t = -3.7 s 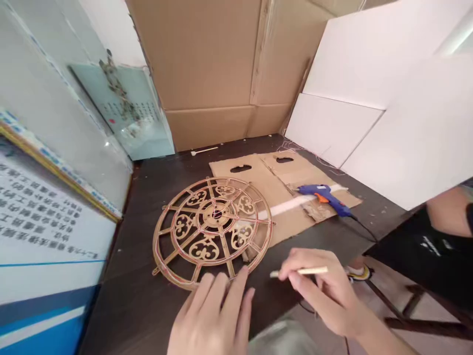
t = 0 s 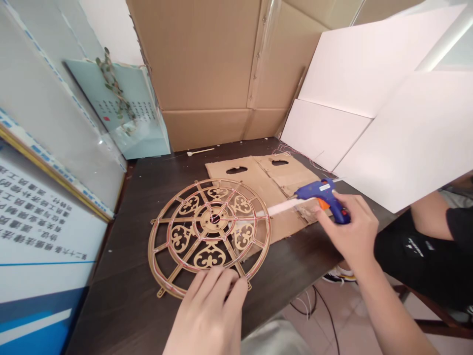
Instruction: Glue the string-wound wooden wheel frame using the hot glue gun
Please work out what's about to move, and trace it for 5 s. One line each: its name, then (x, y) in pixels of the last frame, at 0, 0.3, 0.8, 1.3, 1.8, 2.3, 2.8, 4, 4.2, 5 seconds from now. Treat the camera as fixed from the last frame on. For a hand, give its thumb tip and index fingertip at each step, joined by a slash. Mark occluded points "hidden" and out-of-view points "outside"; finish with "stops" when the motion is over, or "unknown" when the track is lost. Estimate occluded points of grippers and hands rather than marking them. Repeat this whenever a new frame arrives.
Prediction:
string-wound wooden wheel frame: (211, 232) (212, 232) (220, 231) (222, 235) stops
blue hot glue gun: (324, 195) (302, 225) (295, 229) (295, 232) (293, 234) (293, 234) (293, 235) (294, 238) (294, 238) (325, 191)
left hand: (228, 293)/(245, 297) (225, 296)/(252, 277) (222, 299)/(261, 277) (229, 307)/(257, 291) (229, 309)/(257, 294) (228, 307)/(256, 292) (230, 307)/(258, 295) (233, 304)/(257, 289) (234, 303)/(258, 288) (243, 296)/(255, 291)
right hand: (319, 206)/(328, 199) (298, 234)/(313, 226) (297, 237)/(307, 228) (298, 241)/(307, 232) (296, 242)/(305, 233) (298, 241)/(304, 233) (300, 241)/(305, 234) (300, 242)/(307, 236) (301, 241)/(307, 236) (319, 199)/(331, 195)

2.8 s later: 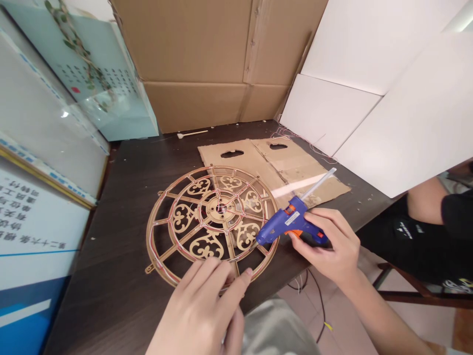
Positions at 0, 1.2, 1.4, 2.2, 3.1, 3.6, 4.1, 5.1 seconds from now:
string-wound wooden wheel frame: (214, 222) (215, 222) (214, 222) (216, 222) (211, 216) (195, 220) (216, 215) (216, 214)
blue hot glue gun: (291, 221) (293, 224) (292, 224) (325, 175) (324, 181) stops
left hand: (223, 295)/(252, 282) (226, 291)/(251, 275) (227, 291)/(252, 274) (236, 284)/(249, 278) (222, 277)/(234, 269) (223, 273)/(229, 269) (220, 271)/(233, 264) (223, 275)/(235, 267)
right hand: (297, 227)/(303, 219) (297, 228)/(305, 221) (298, 227)/(306, 221) (318, 184)/(330, 180) (283, 204)/(282, 206) (268, 211)/(258, 202) (282, 210)/(285, 212) (310, 194)/(311, 198)

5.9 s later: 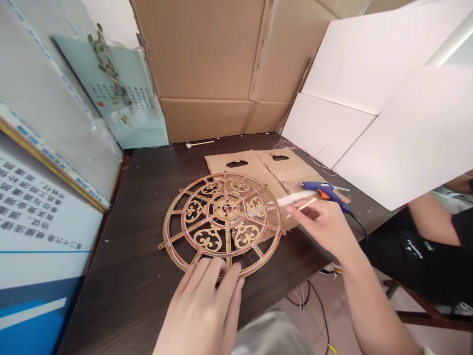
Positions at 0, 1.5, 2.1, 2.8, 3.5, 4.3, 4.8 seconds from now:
thin wooden stick: (302, 207) (263, 230) (272, 256) (271, 245) (269, 243) stops
left hand: (231, 277)/(241, 272) (228, 279)/(240, 283) (231, 276)/(245, 251) stops
right hand: (288, 208)/(290, 214) (252, 234)/(254, 250) (257, 255)/(255, 265) (258, 247)/(255, 259) (256, 245)/(253, 259) (257, 240)/(256, 253) (255, 243)/(254, 258)

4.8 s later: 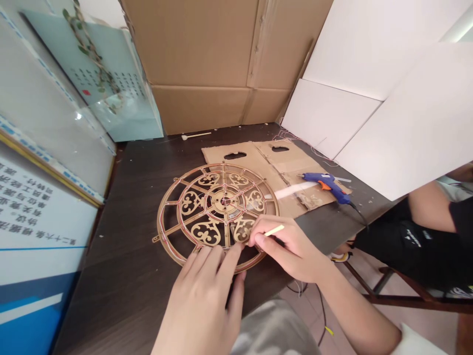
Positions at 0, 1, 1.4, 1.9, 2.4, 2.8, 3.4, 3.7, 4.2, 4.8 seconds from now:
right hand: (254, 237)/(253, 251) (258, 227)/(256, 243) (255, 233)/(253, 247) (254, 233)/(251, 248) (256, 229)/(255, 244) (256, 231)/(253, 245) (257, 232)/(255, 246) (255, 234)/(254, 249) (260, 229)/(259, 244) (258, 232)/(255, 246)

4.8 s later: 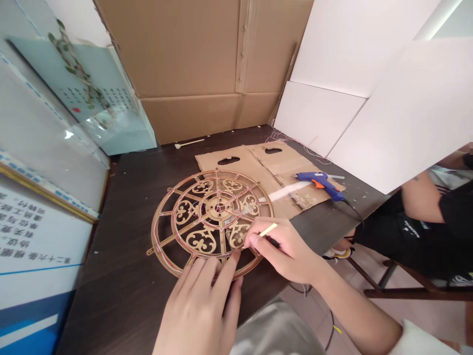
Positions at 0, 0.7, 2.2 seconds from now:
left hand: (228, 277)/(238, 256) (228, 277)/(237, 257) (218, 273)/(221, 270)

